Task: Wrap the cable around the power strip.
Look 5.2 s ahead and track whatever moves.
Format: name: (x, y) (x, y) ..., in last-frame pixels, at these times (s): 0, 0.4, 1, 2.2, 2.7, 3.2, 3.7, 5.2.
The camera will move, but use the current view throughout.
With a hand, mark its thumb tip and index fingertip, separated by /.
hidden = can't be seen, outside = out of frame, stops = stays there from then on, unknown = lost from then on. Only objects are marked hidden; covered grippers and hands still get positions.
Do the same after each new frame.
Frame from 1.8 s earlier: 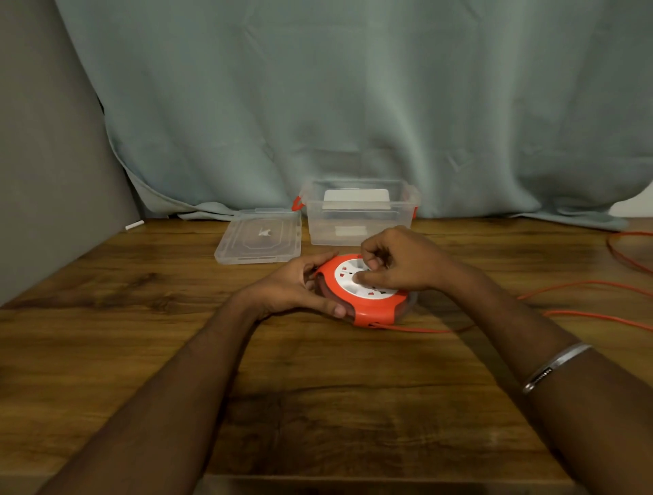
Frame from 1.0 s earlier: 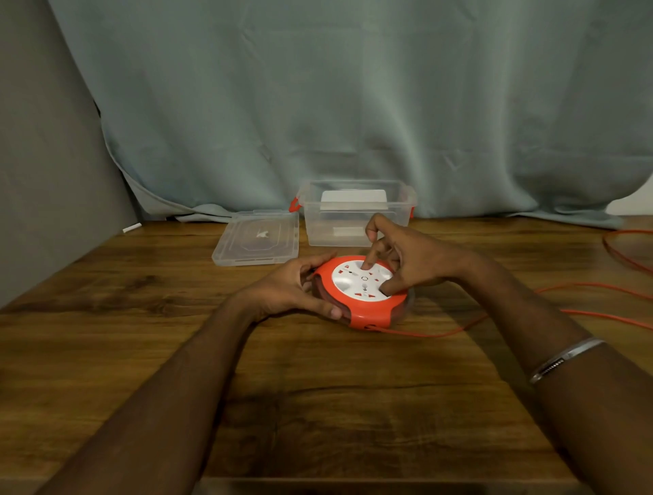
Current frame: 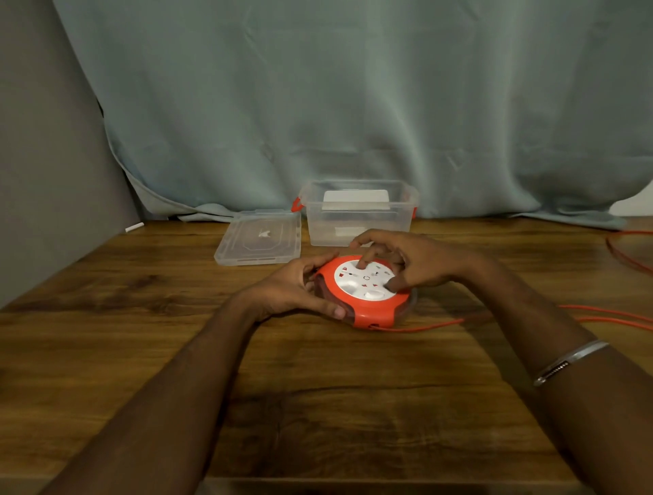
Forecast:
right hand: (394, 286)/(359, 248) (372, 296)/(366, 252) (367, 273)/(362, 250) (352, 286)/(393, 280) (392, 285)/(378, 264) (388, 291)/(386, 258) (352, 282)/(389, 276) (377, 280)/(374, 266)

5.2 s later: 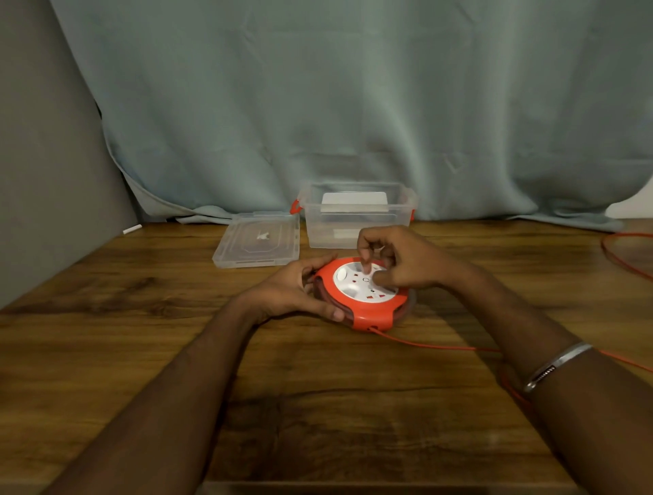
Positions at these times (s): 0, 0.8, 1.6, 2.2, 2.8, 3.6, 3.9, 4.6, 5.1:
right hand: (375, 282)/(372, 268) (369, 298)/(388, 275) (371, 280)/(369, 271) (386, 292)/(370, 249) (354, 289)/(391, 281) (384, 295)/(375, 254) (373, 296)/(388, 274) (339, 275)/(362, 272) (351, 274)/(360, 272)

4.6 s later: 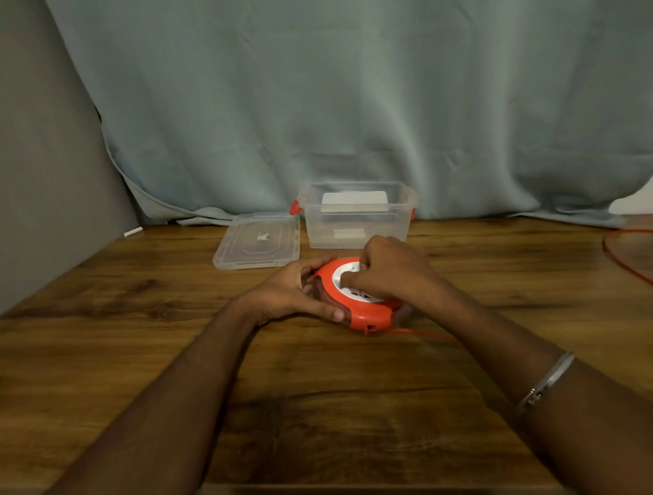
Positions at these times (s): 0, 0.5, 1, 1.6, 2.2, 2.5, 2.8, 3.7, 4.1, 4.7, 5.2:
right hand: (339, 275)/(363, 272) (352, 275)/(361, 272) (389, 285)/(367, 254) (371, 300)/(368, 272) (354, 294)/(386, 283) (367, 285)/(367, 274) (391, 294)/(372, 262) (370, 282)/(372, 274) (389, 296)/(371, 259) (358, 293)/(389, 286) (393, 289)/(365, 267)

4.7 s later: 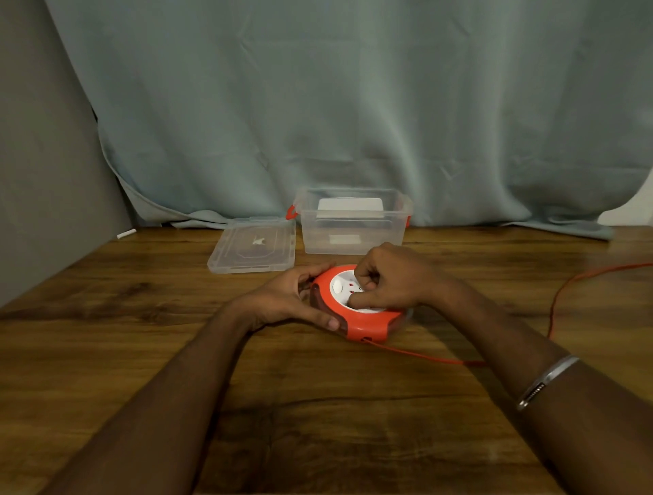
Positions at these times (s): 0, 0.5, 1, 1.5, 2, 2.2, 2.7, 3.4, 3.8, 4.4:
right hand: (352, 299)/(383, 292) (387, 296)/(360, 274) (374, 307)/(367, 272) (353, 301)/(386, 291) (342, 286)/(372, 291) (364, 286)/(363, 278) (370, 293)/(366, 267) (359, 304)/(387, 289) (353, 292)/(369, 293) (384, 303)/(358, 252)

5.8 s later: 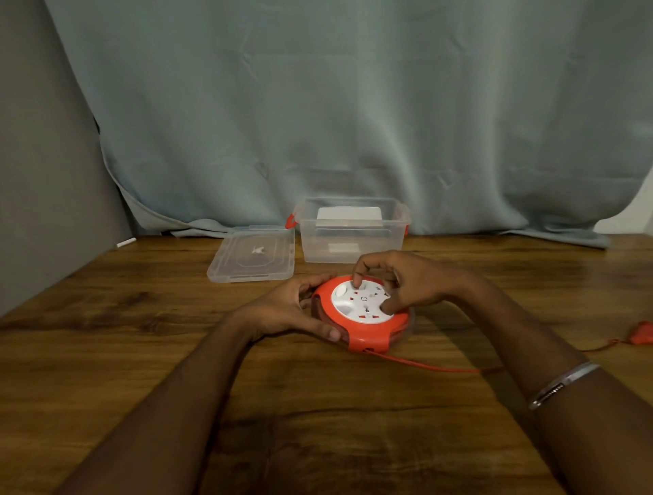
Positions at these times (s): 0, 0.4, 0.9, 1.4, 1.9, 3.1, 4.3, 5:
right hand: (387, 306)/(362, 287) (385, 311)/(374, 275) (365, 315)/(388, 294) (349, 311)/(386, 308) (340, 295)/(369, 295) (363, 309)/(391, 299) (387, 315)/(363, 274) (373, 320)/(370, 282)

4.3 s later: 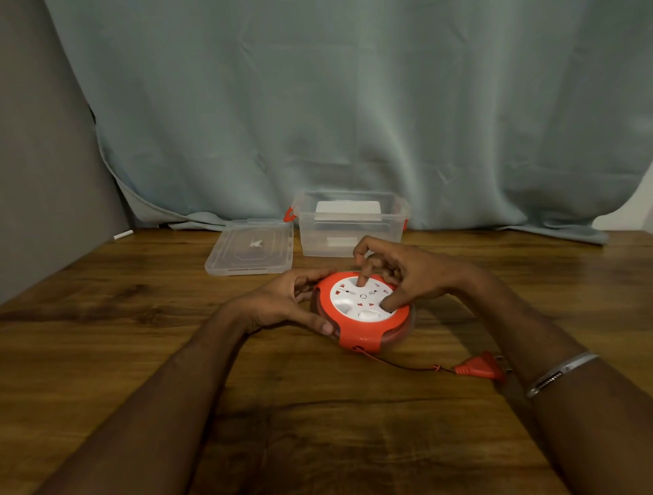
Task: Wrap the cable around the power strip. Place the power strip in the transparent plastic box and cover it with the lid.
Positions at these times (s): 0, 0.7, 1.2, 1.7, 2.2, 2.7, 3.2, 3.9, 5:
orange and white power strip reel: (363, 307) (362, 305) (363, 305) (366, 315) (362, 313) (361, 312) (380, 333) (412, 394) (412, 394)
transparent plastic box with red latches: (349, 223) (349, 223) (349, 223) (349, 223) (349, 223) (349, 223) (349, 223) (349, 223) (379, 260)
left hand: (326, 338)/(335, 275) (329, 335)/(330, 273) (329, 336)/(331, 276) (326, 343)/(340, 279) (320, 345)/(334, 279) (318, 340)/(332, 279) (330, 362)/(355, 291) (349, 268)/(338, 226) (323, 306)/(310, 262)
right hand: (384, 309)/(361, 267) (371, 314)/(369, 275) (358, 304)/(372, 286) (391, 308)/(355, 276) (383, 316)/(360, 262) (367, 321)/(366, 278) (371, 261)/(389, 265) (395, 230)/(422, 211) (436, 279)/(452, 248)

